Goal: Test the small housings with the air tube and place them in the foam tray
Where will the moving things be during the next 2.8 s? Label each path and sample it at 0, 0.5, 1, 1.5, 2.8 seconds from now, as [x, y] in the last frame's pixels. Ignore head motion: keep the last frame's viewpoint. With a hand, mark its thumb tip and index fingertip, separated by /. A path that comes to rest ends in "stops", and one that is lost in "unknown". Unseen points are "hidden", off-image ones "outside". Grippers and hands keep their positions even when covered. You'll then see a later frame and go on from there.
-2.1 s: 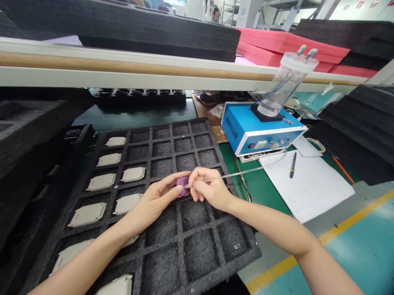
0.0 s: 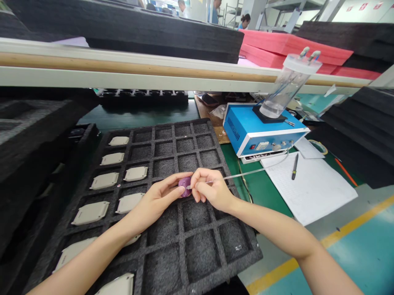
purple watch housing: [185, 187] [185, 186] [178, 171] outside outside
clear air tube: [246, 174] [247, 174] [267, 179] [264, 179] [258, 175]
left hand: [186, 188]/[193, 172] [188, 187]/[194, 174] [175, 163]/[189, 165] outside outside
right hand: [197, 187]/[194, 188] [196, 187]/[193, 188] [209, 170]/[208, 172] [205, 170]/[203, 173] [203, 172]/[202, 175]

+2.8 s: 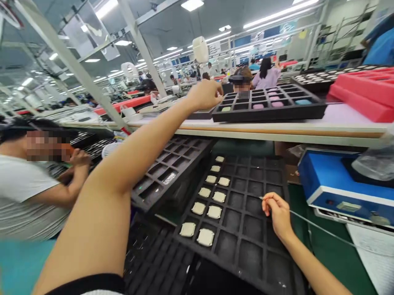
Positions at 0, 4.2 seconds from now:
empty black foam grid tray: [169, 166] [131, 280]
left hand: [220, 104]/[221, 99] outside

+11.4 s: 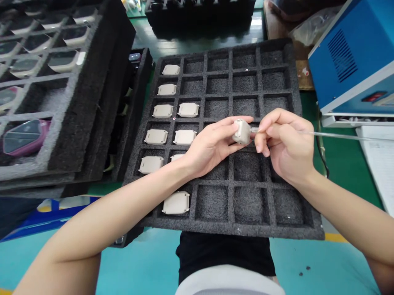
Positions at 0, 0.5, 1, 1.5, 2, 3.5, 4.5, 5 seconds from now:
clear air tube: [332, 134] [326, 135] [321, 134] [369, 134] stops
left hand: [243, 124]/[255, 121] [249, 128]/[254, 123] stops
right hand: [264, 122]/[264, 134] [261, 121]/[263, 135] [259, 122]/[262, 136] [264, 127]/[260, 133] [263, 130]/[259, 133] stops

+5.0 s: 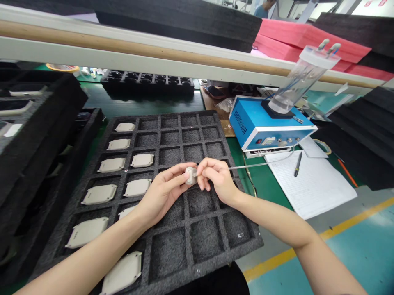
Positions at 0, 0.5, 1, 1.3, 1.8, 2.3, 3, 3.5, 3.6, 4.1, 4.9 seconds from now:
clear air tube: [251, 166] [262, 173] [270, 172] [273, 170] [275, 170] [258, 171] [247, 172] [268, 172] [270, 173] [261, 170] [254, 170]
beige watch housing: [191, 175] [190, 174] [180, 171] [143, 135] [149, 134] [151, 143] [148, 143] stops
beige watch housing: hidden hidden outside outside outside outside hidden [144, 207] [179, 174] [192, 172] [194, 173]
left hand: [192, 173]/[197, 165] [188, 172]/[195, 164] [179, 165]/[186, 160] [148, 134]/[149, 133] [145, 131]/[142, 132] [148, 152]/[142, 144] outside [146, 218]/[149, 186] [173, 177]/[181, 165] [192, 173]/[193, 164] [194, 174]/[195, 165]
right hand: [203, 172]/[199, 176] [212, 165]/[210, 168] [211, 164]/[209, 166] [210, 166]/[208, 168] [208, 168]/[206, 170] [206, 170]/[205, 172] [204, 172]/[203, 173] [208, 170]/[206, 172] [212, 168]/[210, 170] [207, 171]/[205, 175] [206, 171]/[204, 175]

